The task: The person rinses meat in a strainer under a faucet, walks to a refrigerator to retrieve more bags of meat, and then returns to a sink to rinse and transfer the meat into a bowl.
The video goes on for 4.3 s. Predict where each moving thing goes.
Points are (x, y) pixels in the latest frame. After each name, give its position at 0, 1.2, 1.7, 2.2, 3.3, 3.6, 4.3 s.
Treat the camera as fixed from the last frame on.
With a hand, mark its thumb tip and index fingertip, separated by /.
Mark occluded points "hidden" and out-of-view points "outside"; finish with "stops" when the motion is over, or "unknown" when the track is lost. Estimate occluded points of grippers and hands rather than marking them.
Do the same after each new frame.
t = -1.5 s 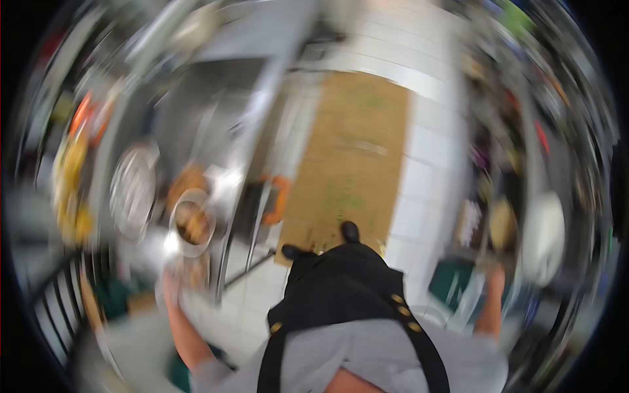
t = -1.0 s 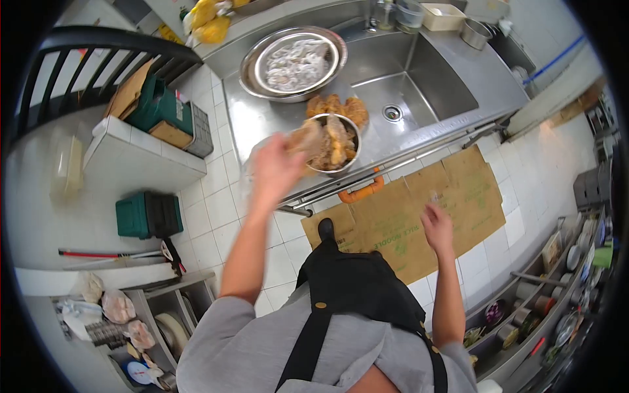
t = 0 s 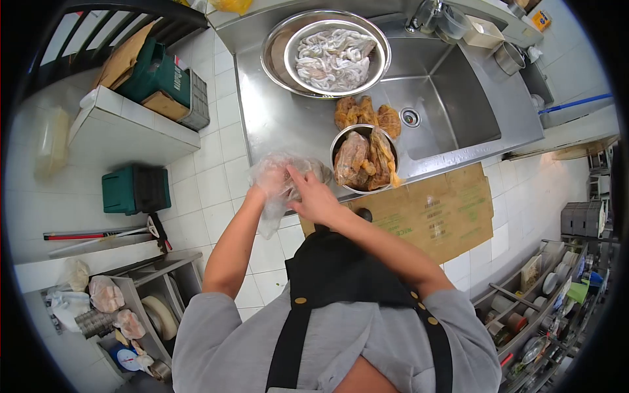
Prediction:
large clear plastic bag of meat: (290, 179) (301, 189) (282, 178) (281, 161) (281, 161) (281, 161) (287, 165)
knotted yellow meat packet: hidden hidden (278, 177) (254, 116) (378, 156) (375, 149) (369, 177)
pale meat packet with yellow knot: hidden hidden hidden (254, 171) hidden hidden (289, 175)
left hand: (294, 182)/(292, 170) (281, 219)/(284, 217) (297, 197)/(265, 189) (254, 190)/(233, 182) (389, 160)/(382, 137) (385, 154)/(379, 132) (281, 165)/(284, 155)
right hand: (295, 200)/(291, 176) (297, 198)/(282, 185) (276, 183)/(281, 181) (278, 111)/(286, 114) (395, 155)/(392, 138) (383, 156)/(383, 139) (290, 177)/(278, 173)

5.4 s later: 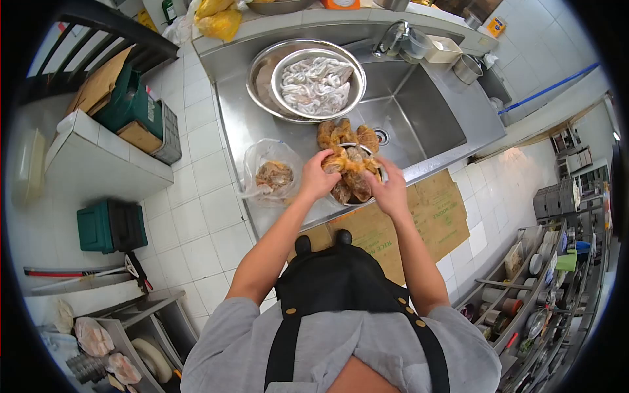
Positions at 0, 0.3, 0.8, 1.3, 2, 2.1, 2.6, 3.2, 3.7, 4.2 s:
large clear plastic bag of meat: (271, 174) (271, 174) (271, 174) (271, 174) (271, 174) (271, 174) (295, 181) (287, 171) (287, 171) (297, 179)
knotted yellow meat packet: (360, 175) (363, 165) (379, 170) stops
pale meat packet with yellow knot: (335, 163) (333, 155) (350, 159) (353, 163) (352, 153) (351, 153) (350, 157) (350, 157) (342, 160) (292, 195)
brown meat packet in yellow plastic: (368, 139) (368, 139) (368, 139) (355, 129) (391, 135) (404, 134) (377, 134) (376, 133) (367, 127) (396, 128)
left hand: (338, 164)/(329, 147) (328, 159)/(325, 147) (359, 150)/(351, 152) (352, 159)/(341, 157) (367, 151)/(345, 136) (360, 153)/(346, 138) (290, 177)/(291, 173) (343, 184)/(345, 175) (350, 131)/(338, 125) (315, 198)/(291, 191)
right hand: (362, 174)/(372, 155) (372, 163)/(383, 146) (387, 139)/(385, 122) (356, 136)/(359, 116) (391, 130)/(385, 131) (410, 125)/(398, 124) (373, 132)/(370, 134) (375, 127)/(377, 115) (353, 124)/(361, 109) (311, 163)/(310, 148)

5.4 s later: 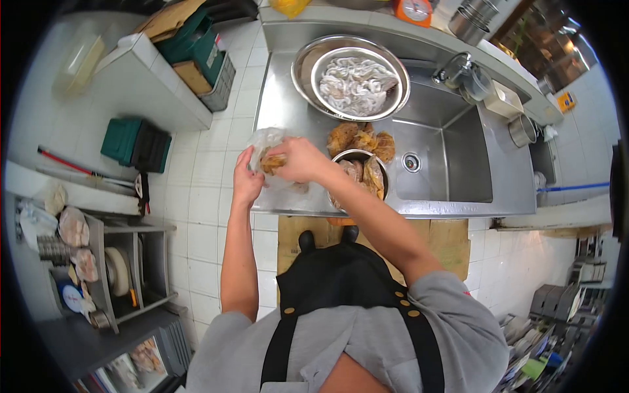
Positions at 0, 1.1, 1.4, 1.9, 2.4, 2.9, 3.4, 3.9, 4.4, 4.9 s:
large clear plastic bag of meat: (273, 157) (267, 159) (267, 159) (267, 159) (267, 159) (267, 159) (267, 159) (267, 159) (275, 161) (302, 171)
small steel bowl: (358, 180) (358, 180) (358, 180) (358, 180) (358, 180) (358, 180) (358, 180) (349, 182) (365, 192) (437, 290)
pale meat packet with yellow knot: (273, 162) (261, 172) (261, 172) (261, 172) (261, 172) (261, 172) (261, 172) (261, 172) hidden hidden
brown meat packet in yellow plastic: (384, 146) (383, 132) (385, 142) (397, 167) (362, 187) (334, 169) (347, 186) (347, 186) (370, 199) (453, 312)
orange-yellow meat packet: (341, 138) (329, 152) (351, 175) (348, 179) (328, 171) (319, 176) (324, 172) (329, 171) (346, 184) (434, 292)
orange-yellow meat packet: (365, 140) (365, 140) (365, 140) (365, 140) (365, 140) (365, 140) (365, 140) (335, 160) (356, 169) (461, 291)
left hand: (259, 173)/(255, 143) (338, 146)/(330, 142) (358, 169)/(340, 152) (370, 144)/(369, 138) (344, 140)/(341, 132) (342, 148)/(339, 133) (337, 142)/(341, 131) (273, 185)/(273, 173) (276, 164)/(283, 146) (331, 147)/(334, 146)
right hand: (286, 161)/(278, 150) (370, 133)/(373, 127) (378, 135)/(381, 126) (393, 184)/(406, 161) (366, 195)/(383, 180) (344, 173)/(350, 170) (369, 201)/(379, 195) (343, 202)/(341, 199) (369, 209)/(365, 202) (446, 313)/(443, 307)

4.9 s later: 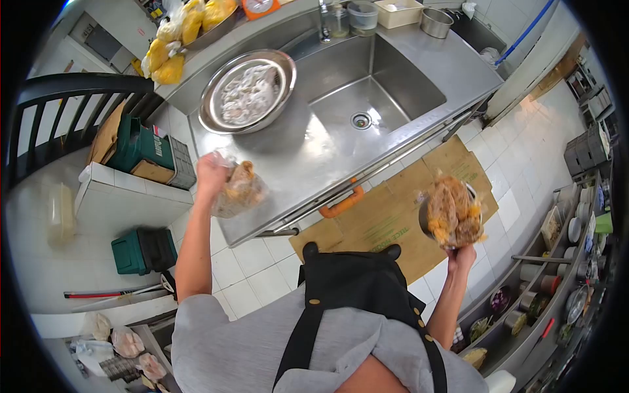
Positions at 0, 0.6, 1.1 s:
large clear plastic bag of meat: (238, 188) (448, 91) (531, 105)
small steel bowl: (449, 214) (525, 212) (557, 189)
brown meat packet in yellow plastic: (468, 226) (540, 217) (569, 189)
orange-yellow meat packet: (439, 218) (531, 200) (564, 174)
orange-yellow meat packet: (454, 198) (533, 201) (563, 183)
left hand: (228, 158)/(231, 156) (469, 69)/(473, 67) (540, 94)/(542, 93)
right hand: (465, 231)/(460, 227) (538, 220)/(537, 217) (568, 188)/(566, 187)

